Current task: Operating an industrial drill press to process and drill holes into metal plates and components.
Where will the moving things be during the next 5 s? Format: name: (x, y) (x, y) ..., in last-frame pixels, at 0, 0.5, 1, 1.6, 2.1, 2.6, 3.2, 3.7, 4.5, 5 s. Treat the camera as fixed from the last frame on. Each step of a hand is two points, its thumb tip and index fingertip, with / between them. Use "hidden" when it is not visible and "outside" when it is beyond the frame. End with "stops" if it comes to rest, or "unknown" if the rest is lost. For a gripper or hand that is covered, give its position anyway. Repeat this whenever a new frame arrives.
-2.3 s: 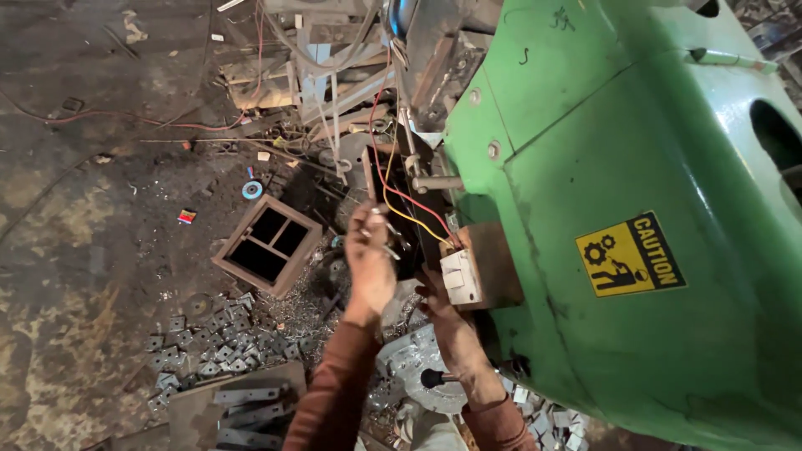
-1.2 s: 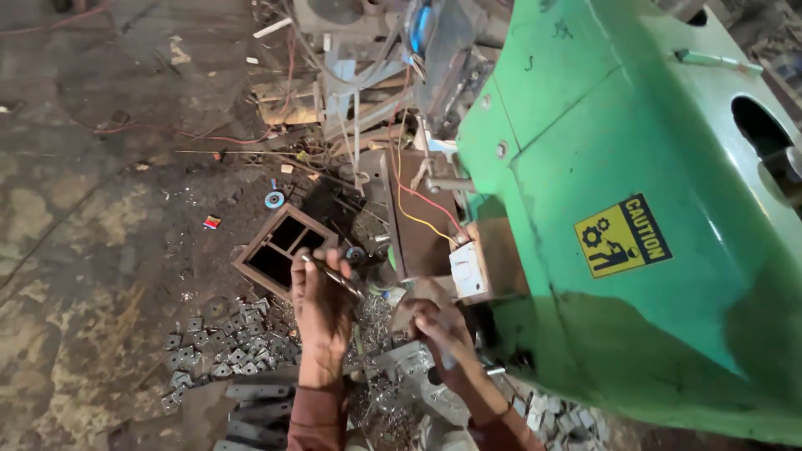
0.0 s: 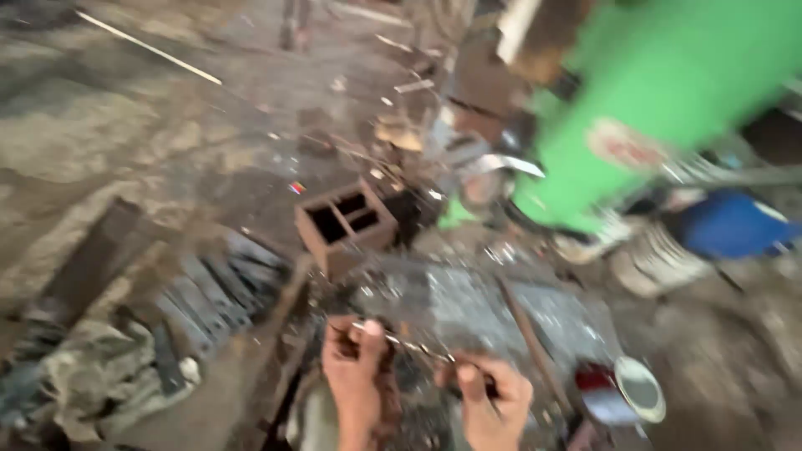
steel twist drill bit: (407, 345) outside outside outside outside outside outside outside outside outside
left hand: (377, 325)/(362, 321) (417, 432)/(406, 425) outside/(531, 425) outside/(588, 426) outside/(672, 444) outside outside outside outside outside
right hand: (464, 365)/(461, 357) outside outside outside outside outside outside outside outside outside

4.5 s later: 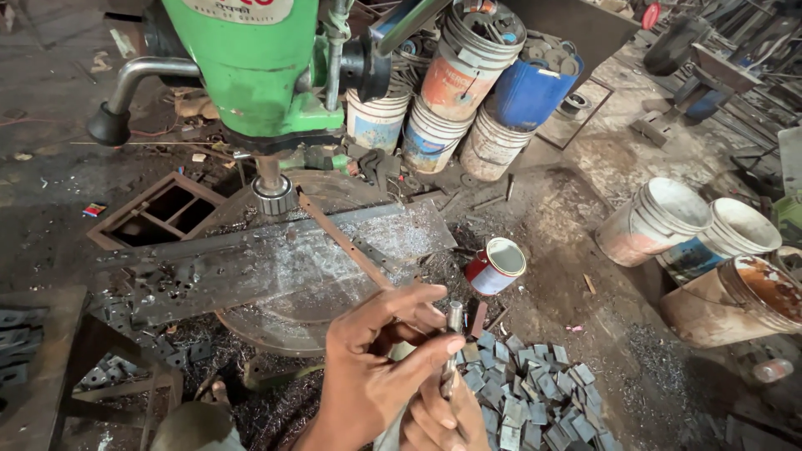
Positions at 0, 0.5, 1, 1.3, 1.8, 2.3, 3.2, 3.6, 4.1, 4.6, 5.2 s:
steel twist drill bit: (451, 347) (438, 345) (286, 257) (282, 246) (282, 241) (284, 241) (286, 233) (286, 238) (286, 245) (272, 236) (279, 233)
left hand: (454, 346)/(438, 293) (435, 350)/(442, 316) (292, 258)/(285, 251) (284, 244)/(288, 232) (285, 241)/(284, 231) (287, 240)/(283, 228) (288, 245)/(289, 229) (288, 247)/(285, 226) (289, 251)/(287, 238) (277, 238)/(277, 224) (280, 239)/(274, 219)
right hand: (452, 380)/(453, 425) (440, 374)/(450, 414) (387, 363)/(359, 360) (398, 368)/(377, 365) (394, 371)/(378, 369) (387, 344)/(380, 336) outside outside outside (299, 165)/(275, 163) (300, 137)/(281, 148)

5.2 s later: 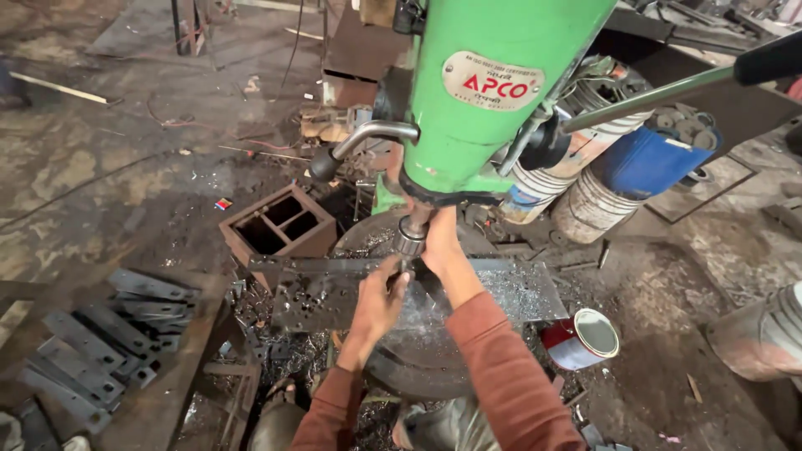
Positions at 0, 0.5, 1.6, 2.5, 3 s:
right hand: (443, 185)/(419, 189) (473, 209)/(433, 207) (451, 203)/(413, 207) (434, 197)/(404, 213) (423, 198)/(398, 215)

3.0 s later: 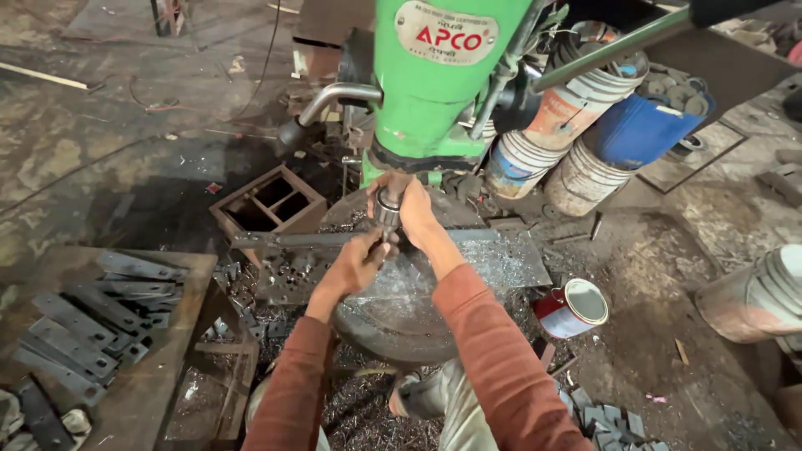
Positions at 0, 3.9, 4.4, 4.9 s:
green crank handle: hidden (453, 171) (424, 194) (442, 188)
right hand: (399, 170)/(375, 187) (481, 152)/(479, 162) (446, 170)/(449, 165) (490, 250)/(486, 245)

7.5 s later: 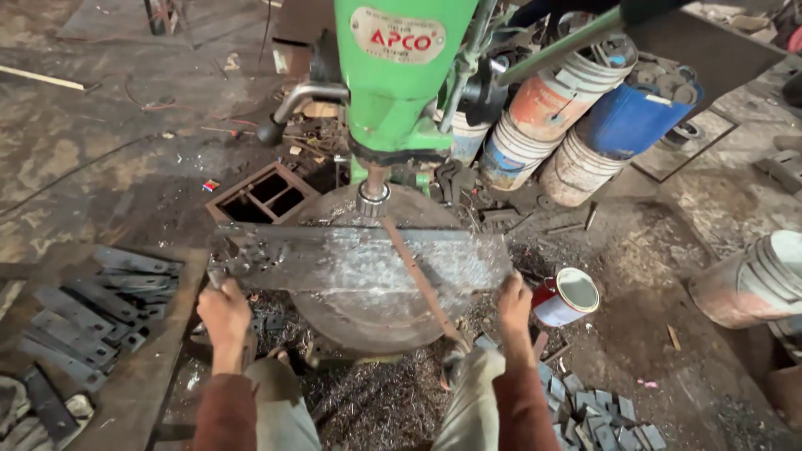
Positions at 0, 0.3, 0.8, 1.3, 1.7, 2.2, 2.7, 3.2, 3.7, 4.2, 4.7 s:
steel twist drill bit: (214, 281) (223, 286) (222, 300) (364, 235) (361, 230) (361, 230) (366, 231) (366, 233) (367, 236) (360, 230) (355, 226)
long steel plate with rusty diagonal strip: (363, 259) (367, 259) (384, 263) (390, 262) (390, 263) (389, 265) stops
left hand: (227, 280)/(228, 287) (234, 285)/(238, 290) (240, 313)/(243, 308) (366, 237)/(369, 226) (369, 231)/(367, 221) (369, 235)/(362, 212) (367, 242)/(359, 223) (364, 244)/(362, 218) (372, 257)/(372, 233) (363, 232)/(361, 220) (362, 227)/(364, 223)
right hand: (517, 275)/(504, 293) (520, 262)/(510, 279) (528, 258)/(518, 276) (533, 259)/(524, 274) (533, 258)/(523, 276) (527, 270)/(519, 282) (514, 284)/(516, 286) (512, 331)/(515, 335) (497, 353)/(500, 357) (503, 358)/(504, 361) (393, 225)/(388, 192)

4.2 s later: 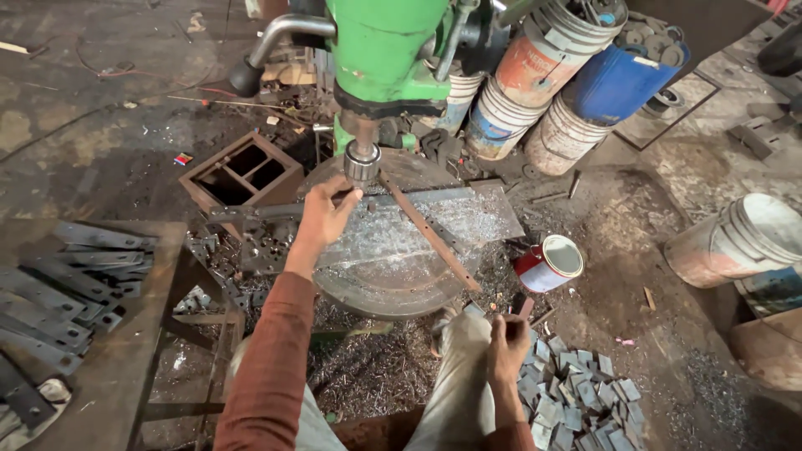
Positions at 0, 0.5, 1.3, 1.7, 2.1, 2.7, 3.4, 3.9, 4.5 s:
right hand: (498, 315)/(499, 319) (399, 179)/(388, 148) (330, 152)/(361, 128) (349, 169)/(381, 141) (389, 138)/(374, 121) (408, 121)/(374, 125) (422, 156)/(407, 138) (412, 161)/(391, 140) (348, 136)/(358, 132)

